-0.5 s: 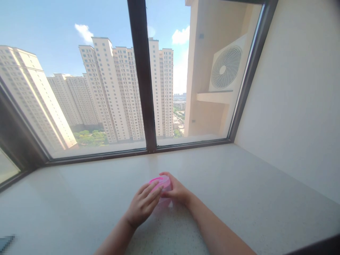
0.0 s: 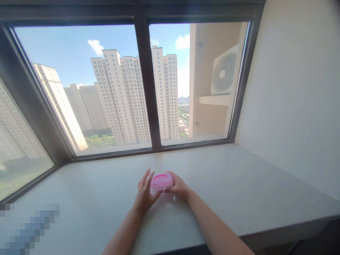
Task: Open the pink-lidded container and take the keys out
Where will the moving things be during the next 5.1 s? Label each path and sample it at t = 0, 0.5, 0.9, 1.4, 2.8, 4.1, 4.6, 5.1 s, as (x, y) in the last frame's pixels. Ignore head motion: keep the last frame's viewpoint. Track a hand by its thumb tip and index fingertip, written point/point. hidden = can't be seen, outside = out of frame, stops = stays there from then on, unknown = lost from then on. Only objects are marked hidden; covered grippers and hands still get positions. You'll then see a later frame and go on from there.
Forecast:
clear plastic container with pink handle: (161, 184) (159, 193) (158, 192) (158, 191) (155, 185) (157, 187) stops
pink oval inner lid: (161, 181) (159, 189) (158, 188) (158, 187) (155, 182) (157, 183) stops
left hand: (160, 189)/(155, 173) (158, 197)/(153, 178) (159, 196)/(152, 179) (159, 197)/(155, 183) (157, 190)/(155, 180) (157, 194)/(155, 181) stops
right hand: (164, 193)/(164, 176) (163, 199)/(162, 180) (163, 196)/(159, 183) (164, 195)/(160, 183) (159, 189)/(155, 184) (158, 168)/(158, 170) (159, 170)/(160, 171) (164, 159)/(162, 163)

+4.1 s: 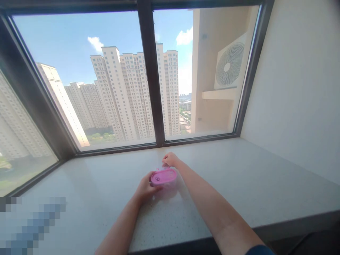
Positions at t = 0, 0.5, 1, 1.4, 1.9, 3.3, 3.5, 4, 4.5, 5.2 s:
pink oval inner lid: (164, 176) (166, 177) (165, 177) (164, 176) (165, 176) (164, 175) (164, 175) (165, 174) (168, 167) (169, 166)
right hand: (163, 162)/(163, 163) (164, 164)/(165, 165) (170, 153)/(168, 157) (178, 174)/(173, 172) (174, 184)/(171, 170) (174, 172)/(178, 175) (175, 171)/(178, 174) (175, 169)/(179, 171) (179, 163)/(183, 171) (180, 164)/(184, 170)

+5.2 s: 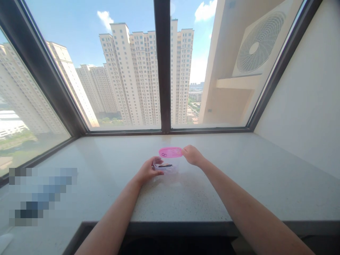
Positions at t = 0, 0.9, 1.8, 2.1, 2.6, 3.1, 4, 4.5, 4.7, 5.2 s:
clear plastic container with pink handle: (165, 166) (163, 166) (156, 161) (143, 156) (144, 152) (142, 151) (160, 155) (152, 145) (149, 150) (145, 151)
pink oval inner lid: (172, 152) (168, 161) (184, 151) (182, 164) (164, 164) (142, 165) stops
bunch of metal keys: (165, 166) (165, 165) (156, 161) (143, 156) (142, 154) (141, 152) (158, 154) (150, 147) (146, 150) (143, 153)
left hand: (164, 174)/(161, 158) (164, 172)/(163, 159) (156, 167)/(153, 155) (146, 162)/(141, 151) (145, 157)/(140, 149) (145, 156)/(139, 148) (147, 155)/(143, 147) (134, 153)/(137, 152) (135, 153)/(137, 151) (135, 154)/(140, 153)
right hand: (183, 151)/(187, 158) (178, 159)/(180, 162) (194, 156)/(195, 164) (194, 164)/(196, 168) (174, 164)/(174, 166) (149, 166)/(149, 169) (163, 148)/(157, 153) (154, 141)/(153, 144) (150, 144)/(148, 144) (146, 145)/(143, 144)

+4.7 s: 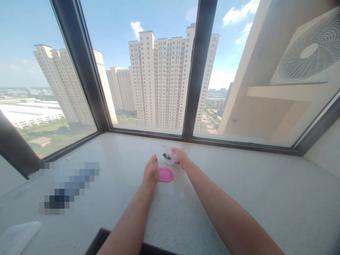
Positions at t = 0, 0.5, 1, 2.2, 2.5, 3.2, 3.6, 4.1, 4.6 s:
clear plastic container with pink handle: (168, 156) (164, 157) (163, 158) (160, 153) (168, 153) (178, 160) (177, 155) (187, 151) (187, 151)
bunch of metal keys: (167, 157) (163, 159) (162, 161) (158, 160) stops
left hand: (155, 158)/(157, 155) (155, 158)/(159, 158) (154, 157)/(157, 155) (156, 160)/(157, 156) (161, 160)/(158, 147) (176, 172)/(162, 149) (166, 156)/(160, 143) (147, 156)/(145, 154) (150, 152)/(148, 152)
right hand: (171, 150)/(168, 149) (166, 151)/(163, 149) (166, 152)/(165, 148) (164, 147)/(162, 145) (173, 148)/(168, 150) (190, 147)/(179, 150) (182, 162)/(179, 147) (189, 157)/(187, 143) (172, 169)/(169, 159)

